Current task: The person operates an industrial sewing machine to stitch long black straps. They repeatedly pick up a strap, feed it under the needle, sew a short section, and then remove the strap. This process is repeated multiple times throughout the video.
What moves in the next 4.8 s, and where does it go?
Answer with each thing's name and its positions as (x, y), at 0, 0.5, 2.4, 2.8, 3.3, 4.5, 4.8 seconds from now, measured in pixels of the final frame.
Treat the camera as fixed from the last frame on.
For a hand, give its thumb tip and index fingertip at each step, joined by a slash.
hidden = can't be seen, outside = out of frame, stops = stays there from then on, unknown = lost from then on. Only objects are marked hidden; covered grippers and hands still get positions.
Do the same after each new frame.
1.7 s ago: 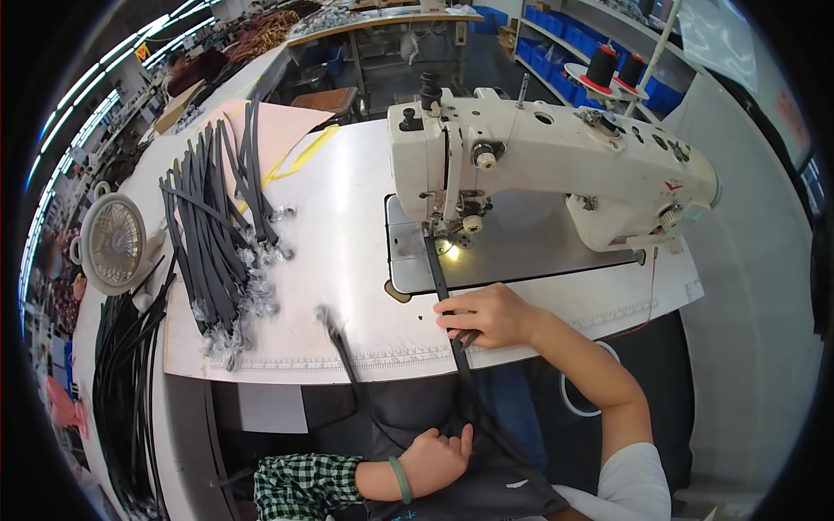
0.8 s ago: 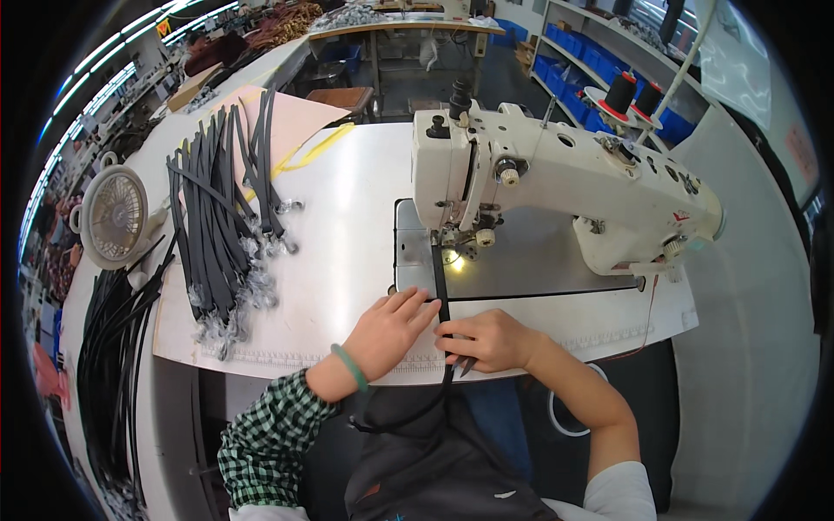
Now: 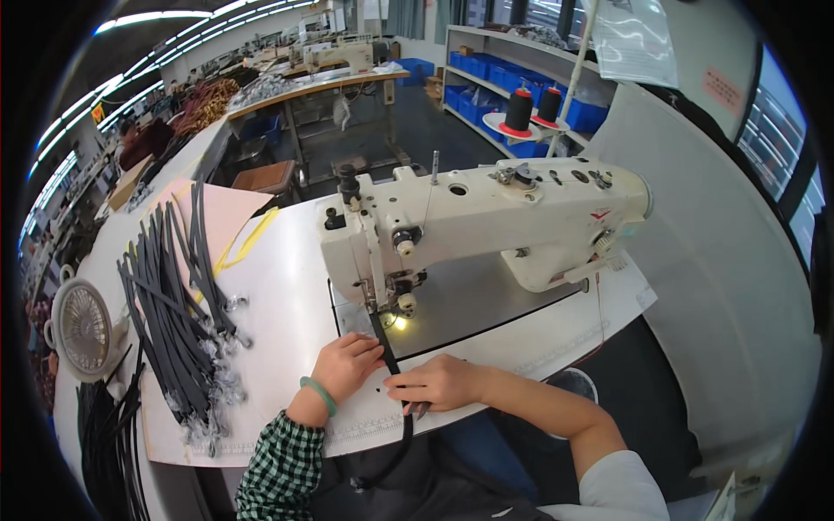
black strap with metal clasp: (401, 397) (398, 365) (387, 352) (386, 348) (381, 334) (374, 320) (375, 319)
thread snips on red cord: (418, 408) (425, 406) (425, 410) (428, 405) (422, 369) hidden hidden
left hand: (379, 364)/(380, 349) (387, 362)/(386, 346) (382, 363)/(378, 335) (383, 362)/(379, 337) (374, 357)/(381, 344) (376, 340)/(379, 325) (376, 340)/(379, 326)
right hand: (410, 411)/(399, 397) (414, 407)/(406, 395) (414, 408)/(409, 398) (417, 400)/(412, 393) (423, 365)/(401, 360) (650, 213)/(638, 211) (657, 188)/(658, 189)

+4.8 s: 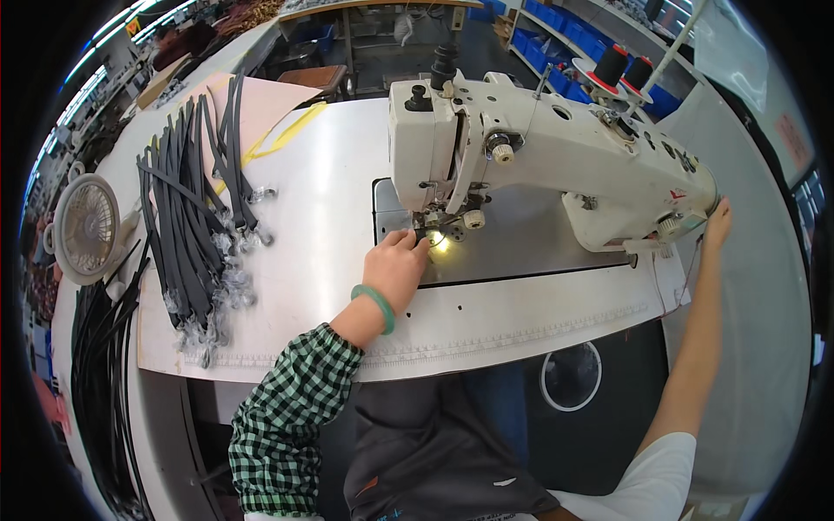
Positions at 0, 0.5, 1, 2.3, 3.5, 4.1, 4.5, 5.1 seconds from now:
black strap with metal clasp: (420, 234) (417, 233) (422, 230) (417, 232) (416, 230) (410, 227) (356, 151) (373, 161)
sewing machine handwheel: (713, 198) (709, 198) (715, 199) (710, 195) (709, 196) (716, 202) (696, 190) (715, 199)
left hand: (415, 257)/(422, 243) (413, 257)/(420, 242) (419, 252)/(426, 238) (411, 251)/(419, 234) (410, 249)/(418, 236) (405, 250)/(416, 231) (393, 206)/(390, 202) (244, 230)/(248, 220)
right hand: (721, 196)/(720, 197) (718, 206)/(709, 204) (719, 201)/(709, 203) (715, 194)/(704, 198) (715, 196)/(705, 199) (716, 203)/(707, 204) (719, 203)/(711, 202) (613, 267)/(610, 252)

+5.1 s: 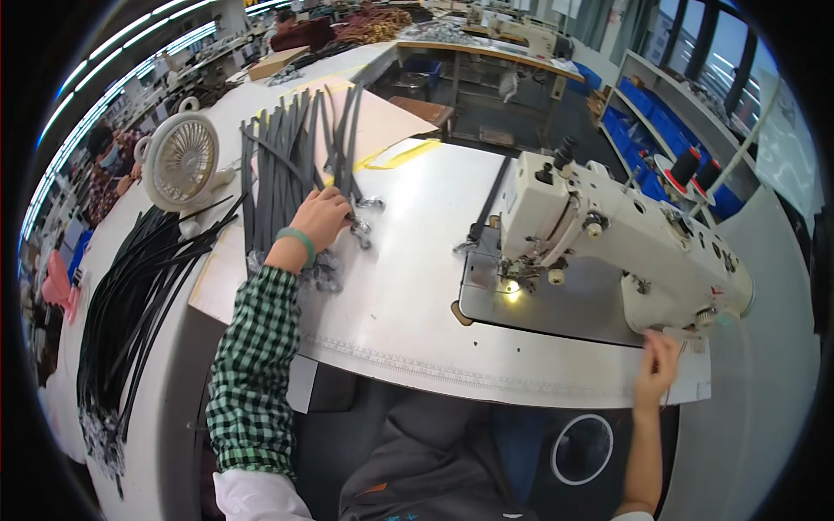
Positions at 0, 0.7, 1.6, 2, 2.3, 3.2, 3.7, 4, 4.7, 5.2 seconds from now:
black strap with metal clasp: (334, 163) (454, 398) (473, 363) (482, 359) (479, 352) (477, 362) stops
left hand: (342, 227)/(348, 219) (449, 267)/(449, 273) (488, 305)/(494, 290) (485, 299)/(498, 285) (484, 300)/(500, 285) (481, 299)/(500, 285) stops
right hand: (650, 347)/(651, 333) (441, 446)/(435, 459) (753, 318)/(753, 315) (752, 267)/(752, 274) (754, 267)/(753, 277) (757, 296)/(749, 301) (750, 310)/(742, 308) (753, 301)/(745, 307) (757, 285)/(755, 289) (754, 290)/(749, 299)

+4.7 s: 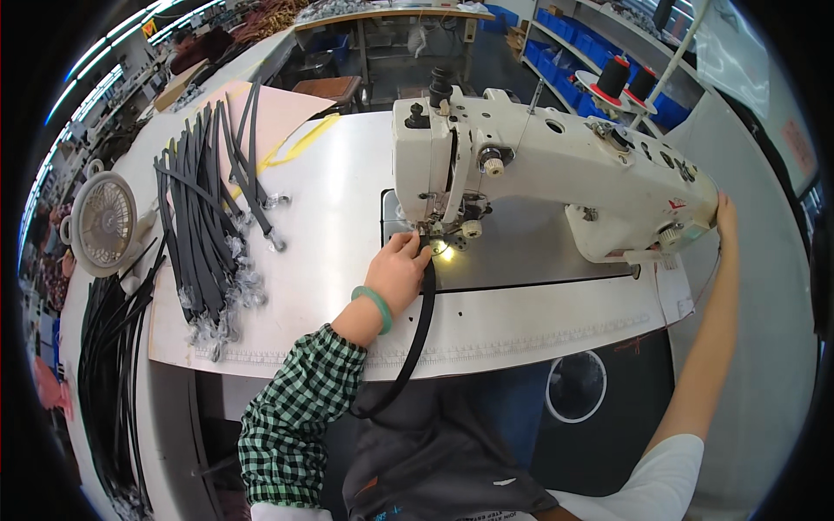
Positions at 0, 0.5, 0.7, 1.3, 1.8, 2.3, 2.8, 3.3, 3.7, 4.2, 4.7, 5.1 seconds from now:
black strap with metal clasp: hidden hidden hidden hidden hidden hidden hidden hidden hidden hidden (414, 144) (363, 175)
black strap with metal clasp: (420, 339) (417, 340) (424, 339) (417, 340) (412, 340) (417, 339) (413, 342) (431, 345) (435, 346) (435, 321) (426, 317) (428, 342)
thread snips on red cord: hidden hidden hidden hidden hidden hidden hidden (672, 249) (454, 344) (457, 341) (469, 317) (437, 259)
left hand: (409, 269)/(425, 248) (408, 270)/(423, 252) (415, 269)/(430, 250) (409, 265)/(426, 247) (408, 263)/(422, 246) (410, 262)/(427, 247) (410, 263)/(425, 247) (413, 282)/(424, 273) (413, 286)/(424, 279) (397, 243)/(410, 238) (420, 161)/(413, 141) (367, 254)/(361, 219)
right hand: (717, 188)/(716, 193) (716, 194)/(712, 204) (717, 215)/(712, 217) (716, 178)/(719, 176) (717, 183)/(718, 191) (714, 222)/(704, 217) (716, 200)/(711, 207) (666, 234)/(673, 221) (441, 343)/(432, 330) (441, 342)/(434, 324) (451, 314)/(447, 297) (438, 281)/(447, 251)

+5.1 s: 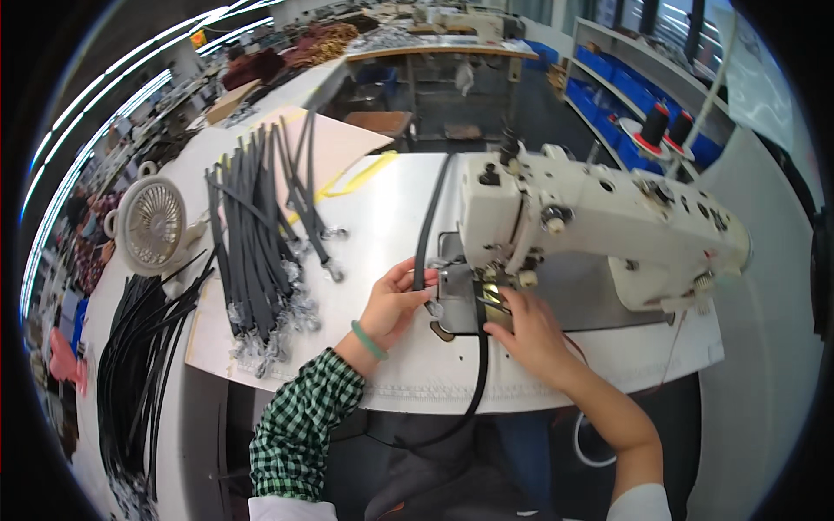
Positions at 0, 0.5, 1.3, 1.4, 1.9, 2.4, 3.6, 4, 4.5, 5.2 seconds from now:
black strap with metal clasp: (430, 215) (430, 227) (432, 229) (429, 228) (302, 168) (158, 362) hidden hidden hidden hidden
black strap with metal clasp: (482, 371) (482, 371) (489, 390) (491, 391) (490, 383) (491, 381) (491, 370) (492, 358) (496, 358) (490, 344)
thread snips on red cord: (494, 302) (461, 283) (507, 379) (504, 376) (507, 376) (513, 377) (499, 387) (496, 387) (512, 364) (668, 247)
left hand: (428, 291)/(424, 257) (437, 305)/(433, 267) (436, 308)/(435, 269) (434, 307)/(430, 268) (211, 239)/(217, 227) (114, 446)/(115, 430) (471, 333)/(480, 298) (471, 332)/(481, 298) (466, 331)/(475, 300) unknown
right hand: (493, 323)/(504, 295) (478, 302)/(478, 293) (490, 373)/(484, 358) (488, 371)/(487, 356) (492, 367)/(489, 353) (495, 369)/(489, 356) (485, 381)/(485, 368) (485, 381)/(486, 368) (504, 350)/(498, 335) (655, 238)/(683, 203)

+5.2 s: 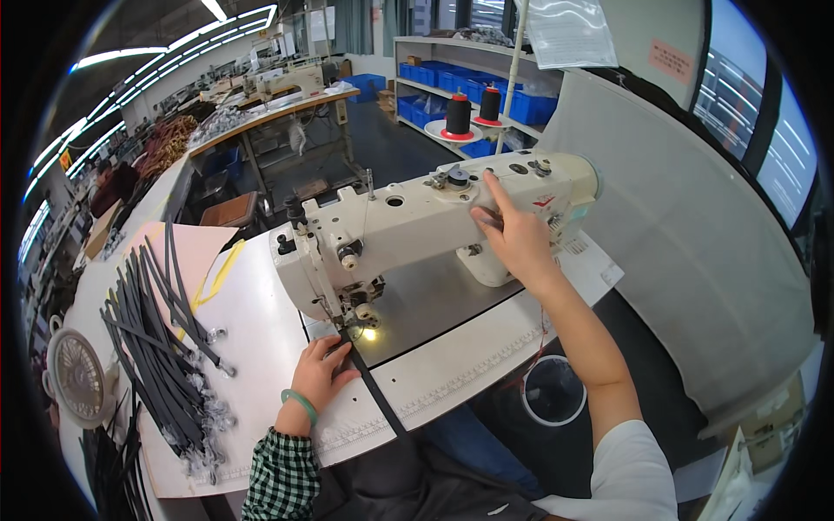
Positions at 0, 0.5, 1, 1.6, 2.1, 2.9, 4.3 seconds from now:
black strap with metal clasp: (368, 379) (365, 372) (361, 357) (349, 338) (344, 330) (334, 321) (268, 298)
thread snips on red cord: (491, 218) (493, 215) (502, 215) (523, 275) (525, 282) hidden hidden
sewing machine handwheel: (593, 181) (593, 181) (593, 181) (593, 181) (593, 181) (597, 171) (610, 172)
right hand: (475, 217)/(489, 172) (475, 214)/(491, 171) (483, 213)/(500, 168) (506, 265)/(514, 225) (509, 274)/(517, 242) (597, 165)/(597, 176) (612, 190)/(607, 192)

